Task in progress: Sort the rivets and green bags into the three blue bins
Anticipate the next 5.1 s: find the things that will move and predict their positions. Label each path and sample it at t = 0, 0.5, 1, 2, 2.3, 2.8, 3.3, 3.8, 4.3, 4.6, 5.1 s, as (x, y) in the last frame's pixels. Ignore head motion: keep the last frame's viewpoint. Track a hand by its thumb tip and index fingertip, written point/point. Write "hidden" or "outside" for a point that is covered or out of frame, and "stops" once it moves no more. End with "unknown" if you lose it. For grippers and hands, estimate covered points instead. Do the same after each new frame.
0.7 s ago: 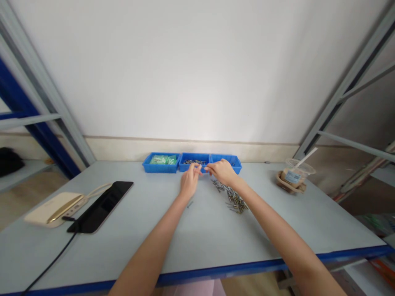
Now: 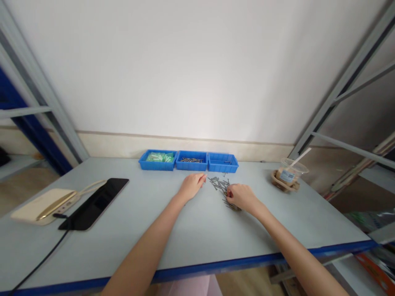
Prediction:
small bunch of metal rivets: (228, 194) (211, 182) (212, 177) hidden hidden hidden hidden hidden hidden hidden hidden
left hand: (206, 176)/(205, 184) (212, 186)/(211, 182) (209, 176)/(206, 185) (207, 170)/(204, 185) (212, 181)/(209, 181) (211, 181)/(209, 184) (210, 176)/(206, 185) (198, 167)/(198, 178) (205, 179)/(209, 179) (207, 184)/(209, 184) (210, 185)/(208, 187)
right hand: (230, 196)/(229, 197) (216, 185)/(215, 187) (212, 177)/(212, 179) (219, 181)/(218, 180) (219, 186)/(219, 187) (215, 180)/(214, 181) (214, 177)/(213, 178) (206, 168)/(211, 168) (214, 187)/(214, 185) (214, 186)/(215, 183) (216, 184)/(215, 186)

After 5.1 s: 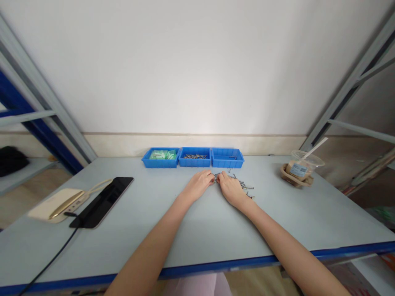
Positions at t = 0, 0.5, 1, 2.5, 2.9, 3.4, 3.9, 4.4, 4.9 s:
small bunch of metal rivets: hidden hidden hidden (216, 176) (215, 179) (213, 176) (214, 174) (207, 167) hidden
left hand: (214, 181)/(213, 184) (213, 178)/(213, 181) (210, 173)/(209, 182) (213, 180)/(213, 179) (214, 182)/(213, 181) (210, 174)/(210, 177) (212, 173)/(211, 178) (202, 164)/(200, 175) (201, 163)/(200, 173)
right hand: (220, 180)/(220, 182) (219, 178)/(218, 181) (217, 177)/(214, 177) (219, 179)/(219, 178) (219, 179)/(219, 180) (216, 177)/(216, 177) (217, 175)/(216, 174) (209, 165)/(208, 169) (229, 184)/(226, 185)

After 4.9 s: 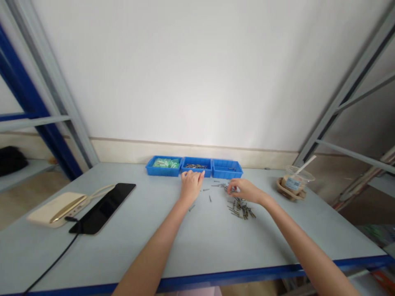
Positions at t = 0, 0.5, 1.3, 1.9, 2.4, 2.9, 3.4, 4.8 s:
left hand: (205, 173)/(202, 183) (211, 182)/(207, 190) (219, 191)/(215, 193) (217, 192)/(219, 188) (223, 196)/(222, 197) (222, 193)/(219, 194) (222, 190)/(220, 192) (210, 181)/(206, 187)
right hand: (230, 195)/(228, 195) (230, 201)/(227, 199) (229, 208)/(226, 201) (226, 189)/(225, 186) (223, 197)/(227, 188) (224, 193)/(224, 194) (226, 191)/(222, 191) (226, 186)/(227, 186)

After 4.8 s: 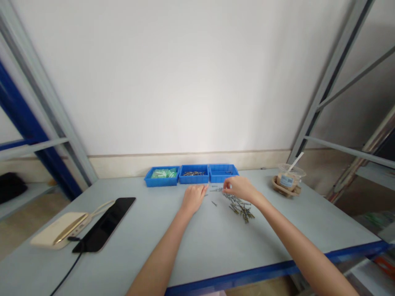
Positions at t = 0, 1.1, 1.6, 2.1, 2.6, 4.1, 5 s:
metal rivet: hidden (215, 193) (216, 190) (215, 190) (199, 162) hidden hidden
left hand: (207, 186)/(204, 193) (215, 195)/(213, 195) (214, 193)/(213, 193) (213, 191)/(213, 195) (203, 182)/(203, 195) (217, 194)/(214, 195) (189, 176)/(192, 191)
right hand: (222, 190)/(224, 189) (218, 193)/(216, 194) (219, 190)/(218, 192) (218, 191)/(217, 191) (199, 158)/(198, 170) (222, 190)/(220, 193) (206, 159)/(204, 168)

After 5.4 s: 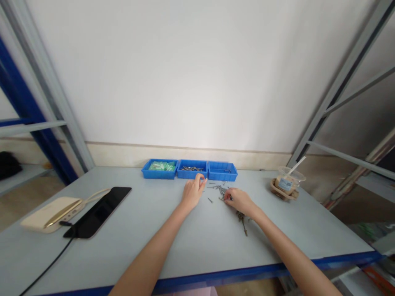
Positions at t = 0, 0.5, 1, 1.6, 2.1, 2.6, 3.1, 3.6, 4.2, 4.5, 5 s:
metal rivet: (225, 197) (216, 195) (218, 191) (205, 164) hidden hidden hidden hidden hidden hidden hidden
metal rivet: hidden hidden hidden hidden hidden (228, 202) (218, 190) (218, 193) (219, 194) (215, 189) hidden
left hand: (205, 181)/(205, 181) (215, 198)/(215, 199) (215, 193)/(215, 193) (209, 184)/(204, 195) (215, 191)/(210, 200) (218, 196)/(214, 200) (213, 193)/(211, 195) (216, 194)/(216, 196) (215, 194)/(215, 196) (211, 187)/(207, 195) (213, 190)/(208, 197)
right hand: (227, 202)/(226, 201) (219, 198)/(217, 200) (221, 193)/(218, 195) (207, 164)/(204, 168) (239, 209)/(234, 206) (231, 203)/(229, 205) (219, 190)/(218, 193) (221, 194)/(220, 198) (220, 195)/(221, 200) (218, 189)/(219, 197) (212, 171)/(211, 175)

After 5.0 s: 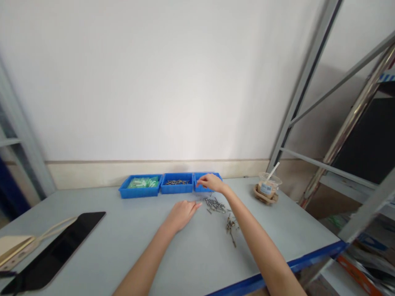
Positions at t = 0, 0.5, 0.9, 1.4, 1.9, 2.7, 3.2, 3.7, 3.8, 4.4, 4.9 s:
metal rivet: hidden (225, 212) (217, 212) (205, 209) (205, 206) hidden hidden hidden hidden hidden hidden
metal rivet: hidden hidden hidden hidden hidden (231, 215) (234, 212) (199, 202) (201, 202) (205, 202) (205, 205)
left hand: (200, 204)/(195, 212) (202, 206)/(197, 214) (202, 211)/(198, 215) (203, 209)/(198, 213) (203, 207)/(199, 212) (194, 197)/(191, 207) (200, 205)/(197, 211) (196, 204)/(196, 207) (197, 203)/(197, 207) (200, 202)/(199, 210) (200, 205)/(200, 212)
right hand: (198, 184)/(197, 188) (229, 215)/(226, 217) (222, 214)/(218, 217) (209, 209)/(206, 212) (207, 206)/(205, 206) (220, 194)/(219, 195) (238, 214)/(236, 215) (202, 202)/(200, 204) (205, 200)/(202, 201) (208, 205)/(206, 203) (208, 205)/(206, 206)

